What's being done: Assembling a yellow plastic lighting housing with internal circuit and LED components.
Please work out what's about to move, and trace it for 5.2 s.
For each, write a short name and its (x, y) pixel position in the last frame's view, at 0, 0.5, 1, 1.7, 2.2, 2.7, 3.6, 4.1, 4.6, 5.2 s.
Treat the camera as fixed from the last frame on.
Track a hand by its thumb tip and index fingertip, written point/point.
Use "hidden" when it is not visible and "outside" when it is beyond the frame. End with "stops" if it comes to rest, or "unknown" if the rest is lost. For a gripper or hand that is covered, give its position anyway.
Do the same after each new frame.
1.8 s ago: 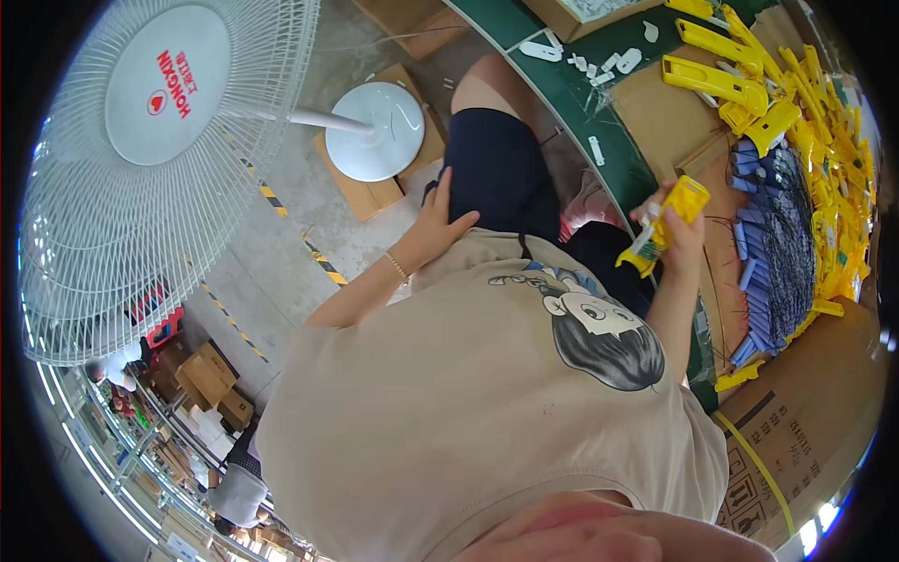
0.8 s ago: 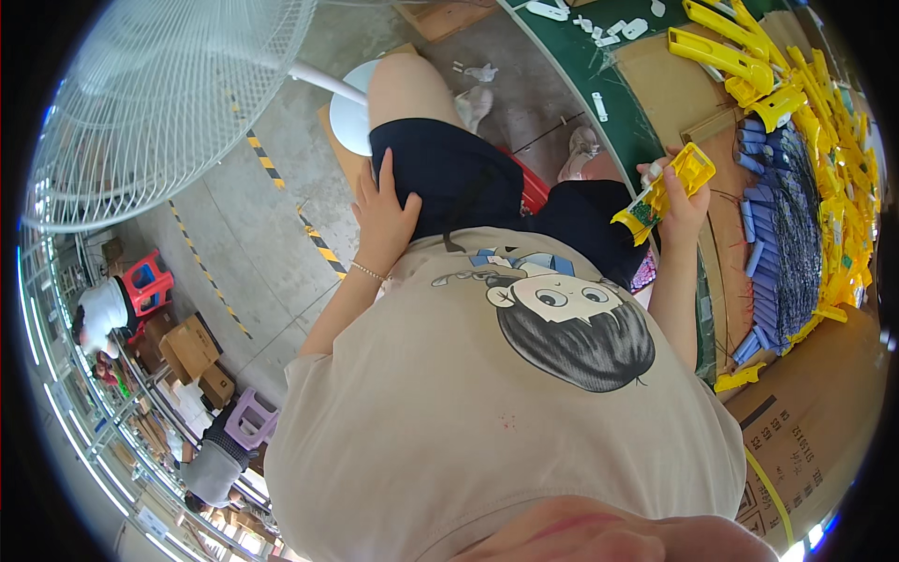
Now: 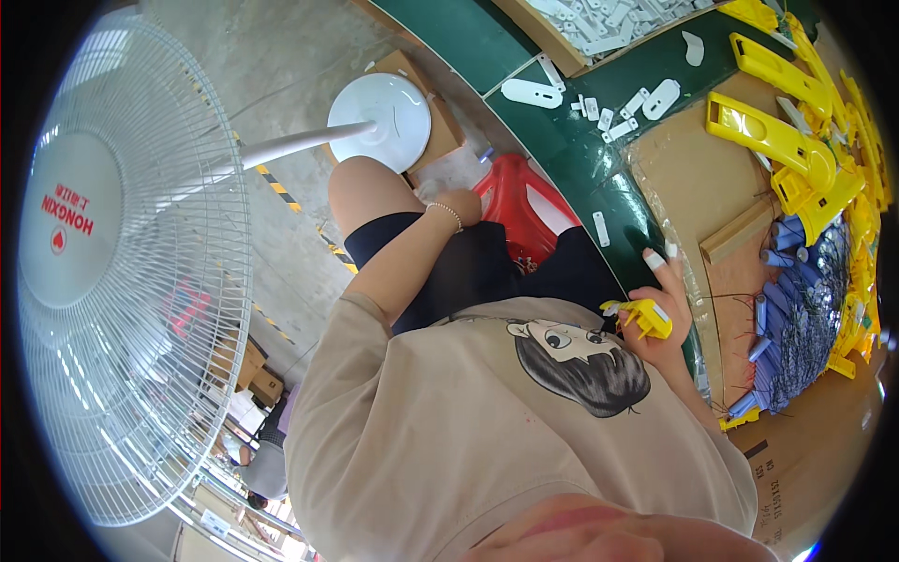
yellow plastic housing with circuit board: (641, 316) (633, 339) (634, 357) (629, 357) (633, 352) (616, 327) (620, 309) (633, 307) (650, 305) (699, 352)
right hand: (628, 310)/(635, 295) (619, 339)/(635, 326) (637, 364)/(640, 353) (633, 350)/(627, 336) (633, 351)/(627, 340) (621, 328)/(619, 319) (623, 321)/(623, 305) (613, 303)/(606, 276) (644, 311)/(654, 272) (736, 366)/(754, 319)

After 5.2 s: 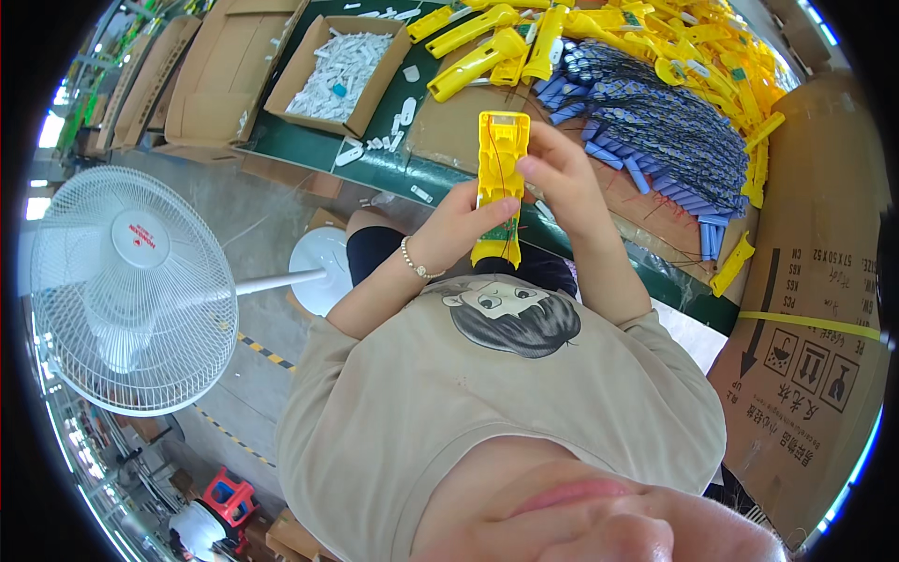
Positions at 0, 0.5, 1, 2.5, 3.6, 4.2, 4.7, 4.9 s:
yellow plastic housing with circuit board: (500, 185) (409, 212) (390, 180) (379, 196) (413, 211) (366, 204) (351, 200) (367, 195)
blue battery with wires: hidden (455, 200) (476, 151) (415, 210) (409, 208) (366, 198) (355, 196) (361, 193)
left hand: (516, 203)/(527, 197) (394, 218)/(444, 222) (386, 185)/(406, 169) (381, 201)/(366, 176) (426, 230)/(408, 178) (380, 227)/(358, 175) (366, 219)/(344, 176) (377, 204)/(362, 173)
right hand: (518, 160)/(501, 134) (463, 195)/(434, 194) (463, 128)/(455, 131) (401, 226)/(397, 206) (413, 191)/(407, 174) (357, 190)/(357, 172) (359, 178)/(361, 171) (351, 175)/(363, 162)

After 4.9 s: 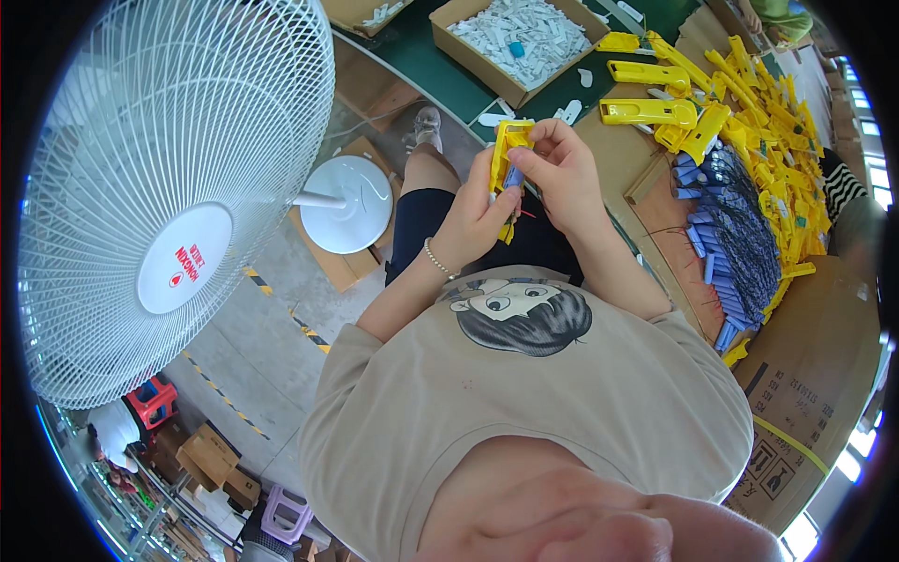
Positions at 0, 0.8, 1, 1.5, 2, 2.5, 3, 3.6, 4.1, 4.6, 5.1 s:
yellow plastic housing with circuit board: (507, 176) (514, 163) (509, 137) (501, 138) (501, 156) (493, 164) (517, 172) (517, 167) (519, 170) (520, 182) (513, 185)
blue battery with wires: (514, 174) (520, 152) (519, 138) (517, 136) (543, 186) (568, 199) (549, 174) (537, 172) (536, 172) (525, 163) (517, 167)
left hand: (518, 191)/(509, 149) (526, 177)/(512, 135) (524, 166)/(503, 114) (515, 169)/(492, 114) (508, 187)/(485, 120) (507, 182)/(481, 125) (530, 202)/(507, 131) (526, 203)/(507, 129) (529, 204)/(511, 131) (529, 192)/(516, 137) (523, 186)/(511, 139)
right hand: (516, 152)/(528, 144) (514, 136)/(524, 128) (528, 126)/(533, 115) (524, 133)/(527, 114) (523, 191)/(529, 177) (556, 174)/(546, 165) (550, 166)/(546, 141) (541, 166)/(543, 143) (534, 163)/(540, 145) (524, 156)/(534, 123) (519, 166)/(521, 124)

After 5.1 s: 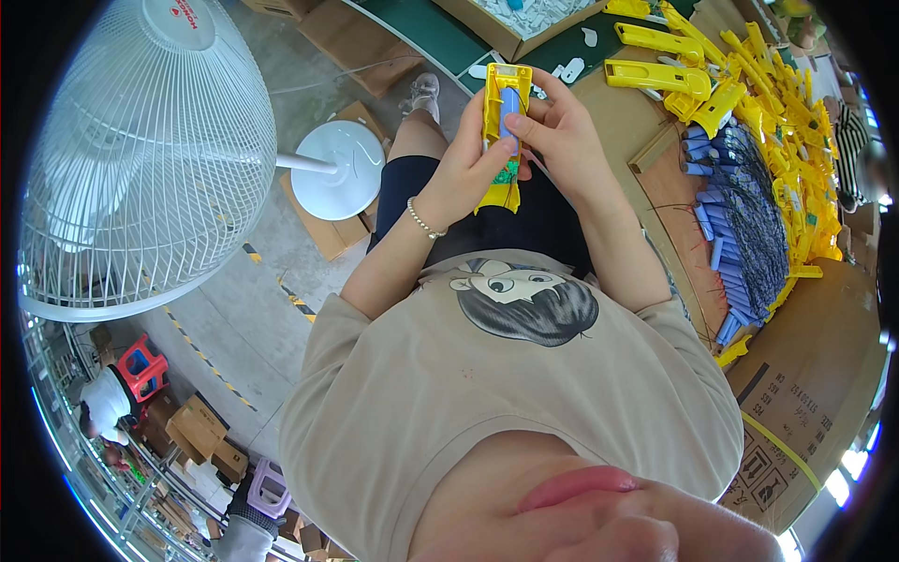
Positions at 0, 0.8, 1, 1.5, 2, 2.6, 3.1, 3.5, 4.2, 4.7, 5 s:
yellow plastic housing with circuit board: (503, 138) (457, 115) (463, 112) (450, 60) (521, 50) (592, 126) (601, 124) (623, 128) outside outside outside
blue battery with wires: (508, 118) (455, 96) (462, 94) (447, 47) (513, 34) (599, 111) (607, 111) (635, 119) outside outside outside
small white plastic strip: hidden hidden hidden (570, 14) (572, 88) (586, 70) (591, 80) (605, 96) hidden hidden hidden
left hand: (514, 138)/(503, 90) (479, 128)/(479, 101) (479, 124)/(479, 101) (484, 84)/(463, 54) (555, 85)/(519, 37) (583, 142)/(575, 101) (582, 149)/(574, 107) (589, 165)/(594, 121) (565, 150)/(586, 124) (565, 137)/(581, 117) (563, 122)/(576, 104)
right hand: (510, 115)/(515, 74) (531, 10)/(532, 3) (525, 23)/(532, 16) (573, 14)/(570, 9) (589, 96)/(581, 85) (601, 84)/(600, 89) (605, 89)/(603, 99) (626, 102)/(625, 100) outside (653, 34)/(637, 14) (662, 25)/(658, 11)

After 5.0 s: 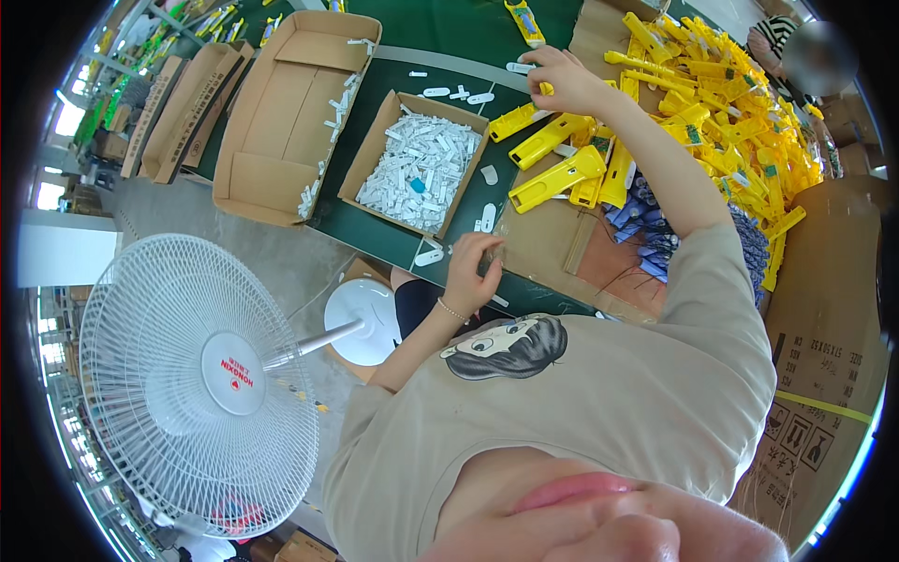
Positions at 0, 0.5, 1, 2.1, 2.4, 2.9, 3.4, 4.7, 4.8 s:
yellow plastic housing with circuit board: (518, 118) (508, 60) (430, 192) (492, 239) (509, 246) (502, 293) (501, 259) (478, 256) (486, 257)
white oblong plastic cover: hidden hidden (483, 326) (510, 212) (504, 188) (501, 249) hidden hidden hidden
blue battery with wires: hidden hidden hidden hidden hidden hidden hidden (595, 225) (570, 226)
left hand: (500, 263)/(502, 245) (485, 255)/(480, 232) (450, 251)/(452, 188) (493, 275)/(495, 234) (512, 286)/(504, 239) (496, 275)/(489, 257) (506, 284)/(495, 239) (484, 266)/(483, 244) (493, 269)/(491, 246)
right hand: (546, 107)/(537, 94) (515, 101)/(514, 65) (484, 303)/(454, 207) (535, 222)/(528, 248) (523, 218)/(528, 212) (518, 263)/(500, 226) (508, 249)/(504, 216) (604, 228)/(599, 215) (589, 224)/(580, 206)

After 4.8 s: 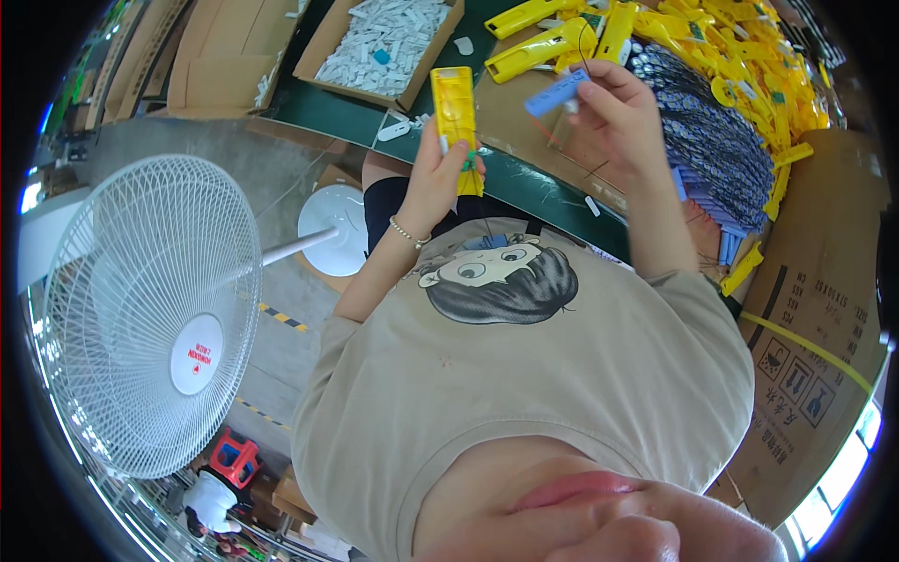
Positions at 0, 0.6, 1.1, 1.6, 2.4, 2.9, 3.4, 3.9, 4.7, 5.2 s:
yellow plastic housing with circuit board: (458, 129) (448, 127) (438, 121) (441, 111) (448, 130) (379, 179) (363, 179) (402, 149) outside outside
blue battery with wires: (556, 93) (489, 102) (461, 114) (466, 106) (451, 121) (372, 168) (353, 169) (398, 134) outside outside
small white plastic strip: hidden hidden hidden hidden hidden hidden (364, 46) (395, 98) hidden hidden
left hand: (466, 142)/(464, 118) (460, 146)/(451, 112) (454, 137)/(441, 105) (456, 141)/(435, 102) (467, 152)/(448, 116) (387, 183)/(388, 164) (368, 179)/(369, 164) (413, 151)/(410, 141) (405, 163)/(394, 131) (402, 171)/(398, 149)
right hand: (579, 90)/(568, 73) (484, 118)/(482, 93) (469, 124)/(478, 108) (466, 113)/(465, 80) (442, 108)/(445, 87) (379, 57)/(373, 51) (381, 39)/(369, 37) (413, 95)/(410, 87) outside outside

